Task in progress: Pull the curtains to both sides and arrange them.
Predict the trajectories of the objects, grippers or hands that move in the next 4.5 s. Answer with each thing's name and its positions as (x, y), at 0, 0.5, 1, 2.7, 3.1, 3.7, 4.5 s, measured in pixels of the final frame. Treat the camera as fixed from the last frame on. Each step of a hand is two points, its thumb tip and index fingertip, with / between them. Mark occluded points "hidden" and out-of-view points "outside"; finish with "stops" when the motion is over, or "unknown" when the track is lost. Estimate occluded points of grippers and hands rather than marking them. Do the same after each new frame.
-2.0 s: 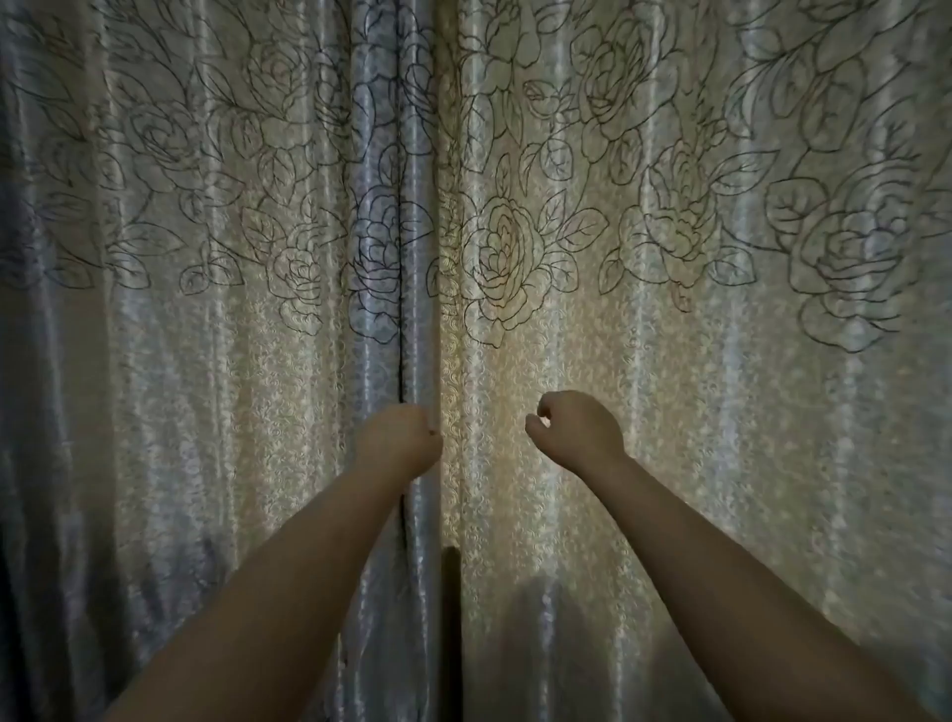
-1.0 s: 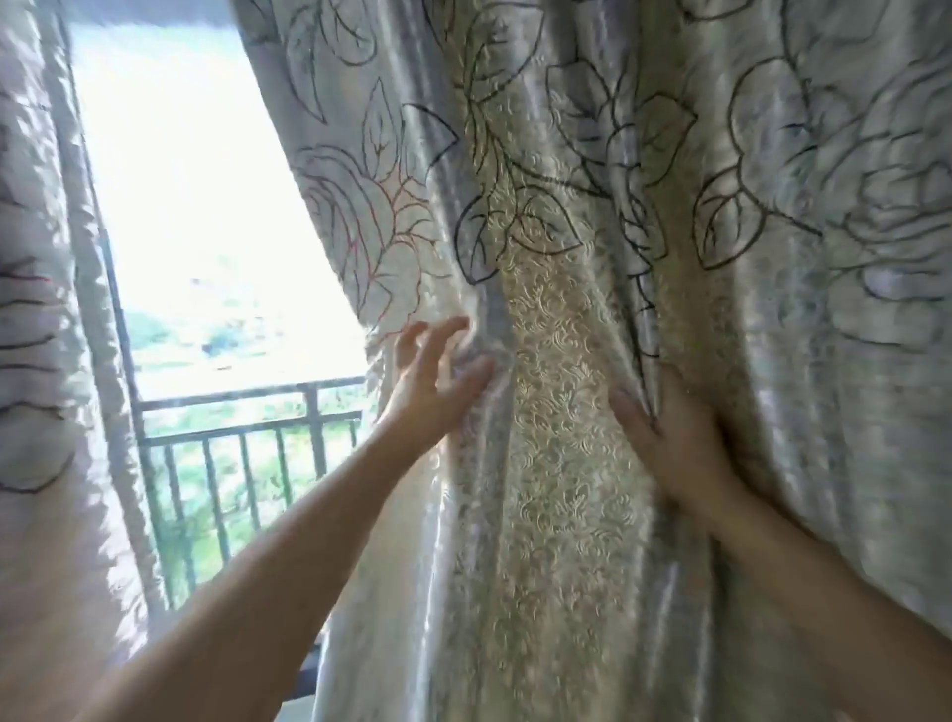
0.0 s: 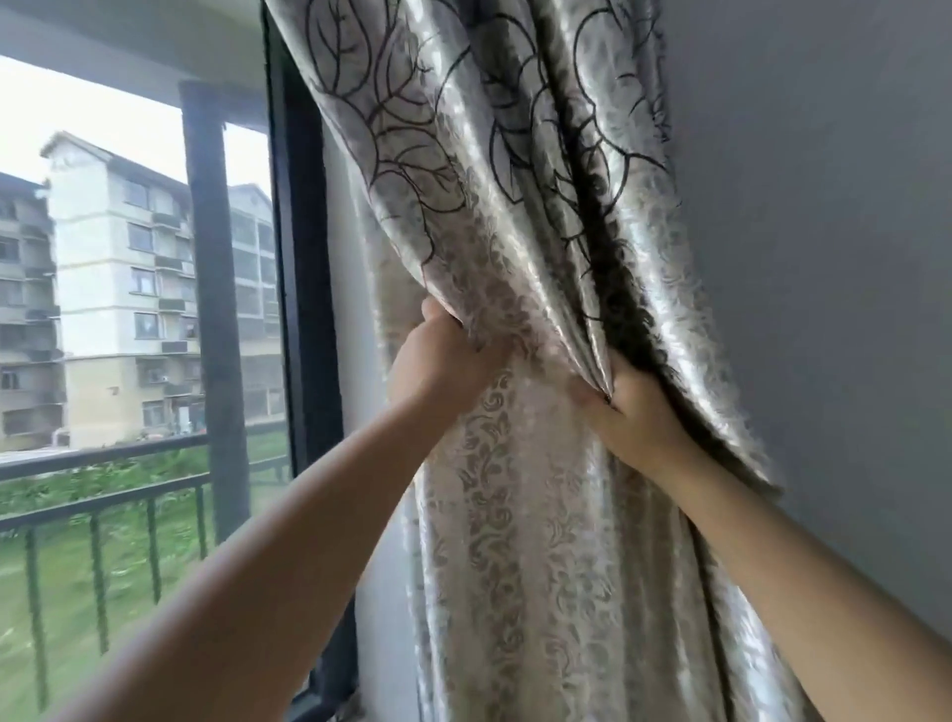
silver floral curtain panel: (535, 350) (619, 340) (652, 338) (631, 324) (513, 354) hidden hidden
left hand: (510, 331)/(449, 314) (589, 322)/(554, 306) (630, 334)/(607, 328) (588, 340)/(576, 304) (314, 428)/(287, 399) unknown
right hand: (564, 376)/(564, 348) (667, 370)/(679, 366) (698, 369)/(703, 357) (656, 326)/(656, 321) (467, 378)/(443, 347) unknown

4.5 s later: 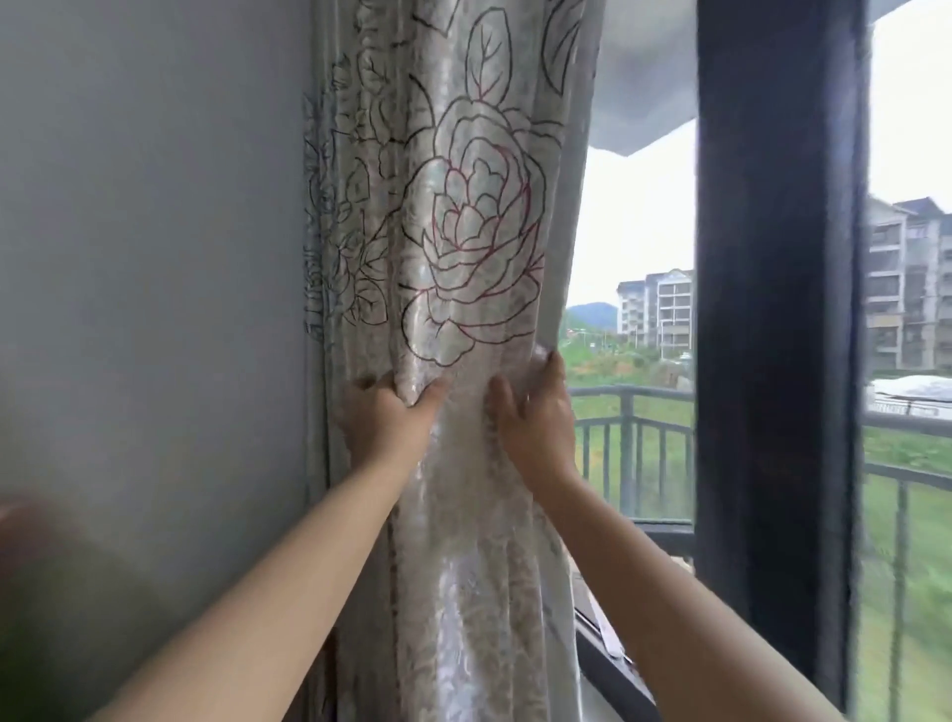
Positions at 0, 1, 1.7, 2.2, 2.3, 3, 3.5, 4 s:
silver floral curtain panel: (454, 357) (361, 342) (326, 328) (325, 335) (326, 333) (323, 320) (327, 326) (329, 352)
left hand: (444, 371)/(412, 401) (355, 328)/(346, 335) (332, 317)/(322, 328) (331, 336)/(320, 337) (334, 322)/(321, 319) (320, 287)/(310, 297) (325, 297)/(317, 303) (321, 359)/(319, 347)
right hand: (496, 375)/(548, 341) (395, 340)/(400, 340) (373, 333)/(386, 325) (362, 345)/(372, 342) (362, 333)/(374, 331) (354, 293)/(362, 295) (355, 300)/(363, 299) (352, 362)/(358, 344)

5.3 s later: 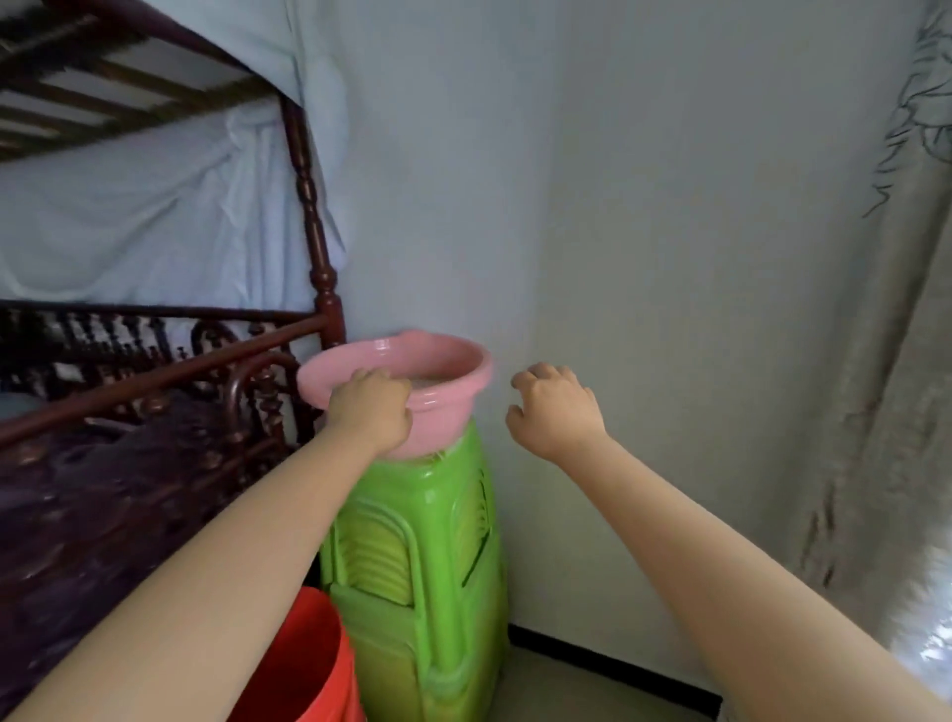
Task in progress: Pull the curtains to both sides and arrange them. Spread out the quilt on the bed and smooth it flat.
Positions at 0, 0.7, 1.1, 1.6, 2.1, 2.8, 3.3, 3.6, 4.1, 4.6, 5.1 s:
purple bed sheet: (45, 610) (45, 610) (45, 610) (45, 610) (45, 610) (45, 610) (45, 610) (45, 610) (45, 610) outside outside
left hand: (404, 405)/(400, 392) outside outside outside unknown
right hand: (518, 403)/(517, 380) (24, 548)/(74, 506) outside outside unknown

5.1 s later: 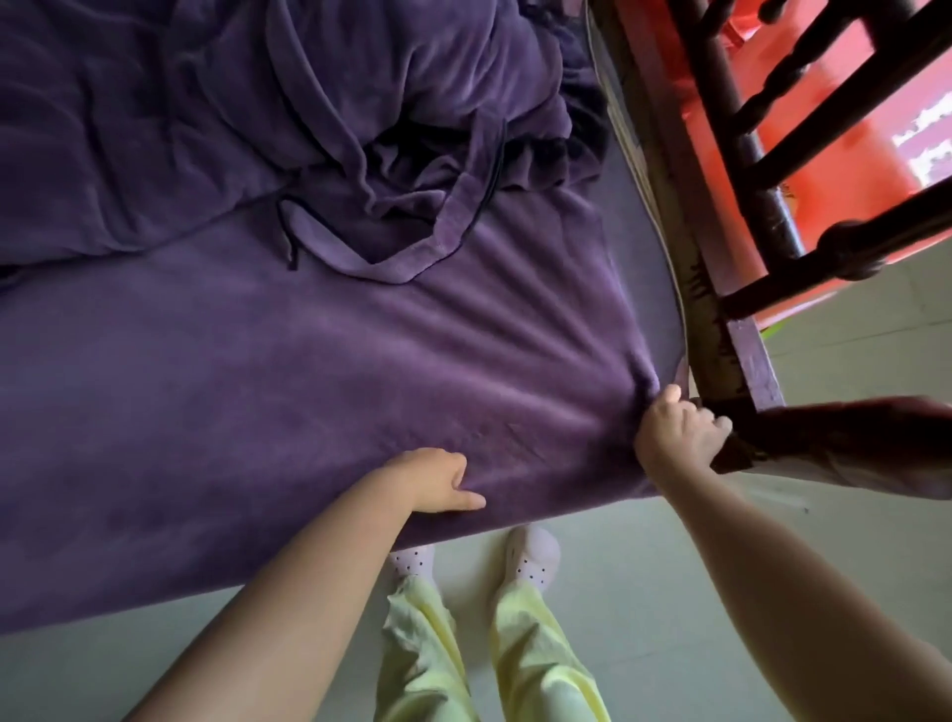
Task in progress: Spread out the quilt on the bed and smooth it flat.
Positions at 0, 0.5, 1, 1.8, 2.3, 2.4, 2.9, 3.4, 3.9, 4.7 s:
purple plush quilt: (253, 104) (253, 104) (253, 104) (237, 153) (286, 209) (290, 204) (299, 197) (349, 261) (295, 265) (312, 290)
purple bed sheet: (357, 395) (393, 454) stops
left hand: (483, 494)/(450, 489) (337, 269)/(324, 263) (242, 223)/(216, 130) outside/(4, 141) (306, 377)/(310, 291) (331, 363)/(322, 308) (256, 324)/(290, 349) (275, 552)/(293, 635) (322, 590)/(330, 476) (355, 546)/(345, 554)
right hand: (668, 410)/(666, 404) (495, 262)/(500, 242) (368, 131)/(345, 54) outside (470, 207)/(537, 193) (471, 218)/(520, 219) (590, 168)/(614, 189) (816, 490)/(837, 487) (591, 415)/(654, 394) (703, 412)/(714, 402)

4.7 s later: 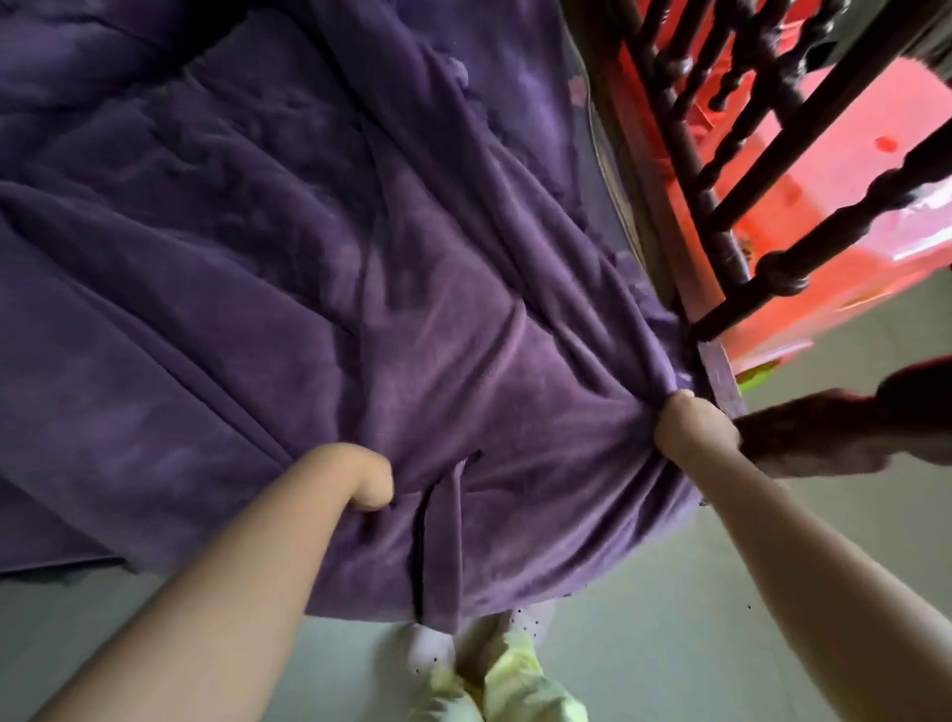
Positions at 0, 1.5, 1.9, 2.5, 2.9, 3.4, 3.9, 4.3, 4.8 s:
purple plush quilt: (342, 313) (270, 63) (377, 76) (351, 52) (325, 15) outside (372, 16) (371, 80) (375, 96)
left hand: (363, 499)/(353, 510) (315, 66)/(298, 48) (376, 56)/(359, 34) (335, 13)/(352, 15) outside outside outside (448, 109)/(432, 86) (438, 122)/(445, 77)
right hand: (671, 411)/(683, 406) (400, 13)/outside (587, 138)/(595, 144) outside (436, 14)/(445, 13) outside (517, 2)/(534, 1) (557, 104)/(592, 96) (623, 68)/(627, 62)

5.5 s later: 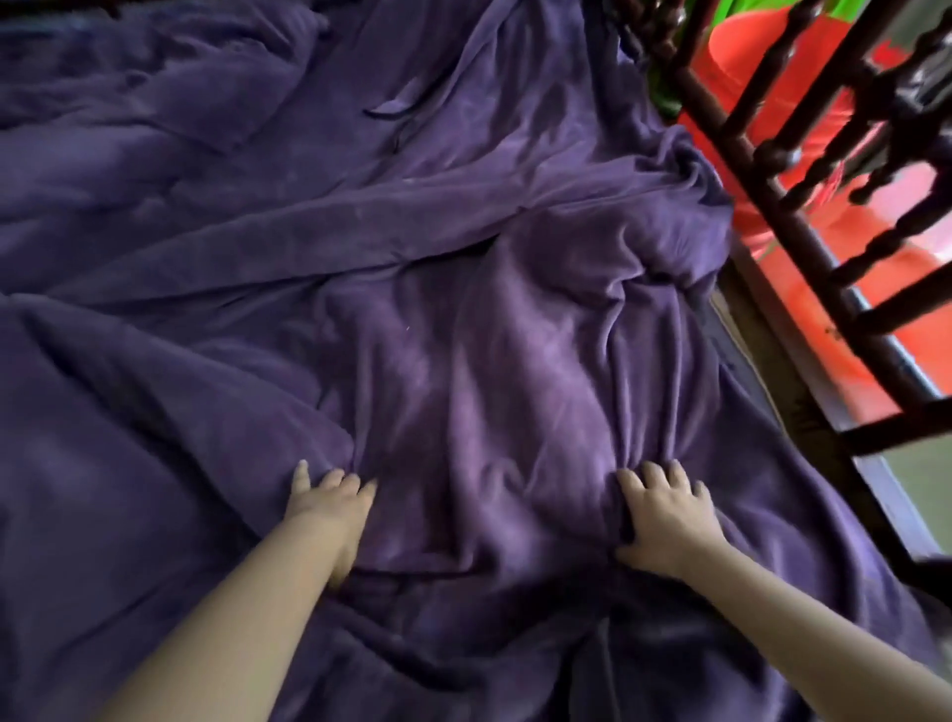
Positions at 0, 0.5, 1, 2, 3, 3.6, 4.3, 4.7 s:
purple plush quilt: (387, 342) (344, 422) (434, 473) (442, 501) outside outside outside outside
left hand: (340, 561)/(366, 470) (209, 612)/(234, 592) outside outside outside outside outside outside
right hand: (612, 549)/(628, 474) (794, 621)/(781, 611) outside outside outside outside outside unknown

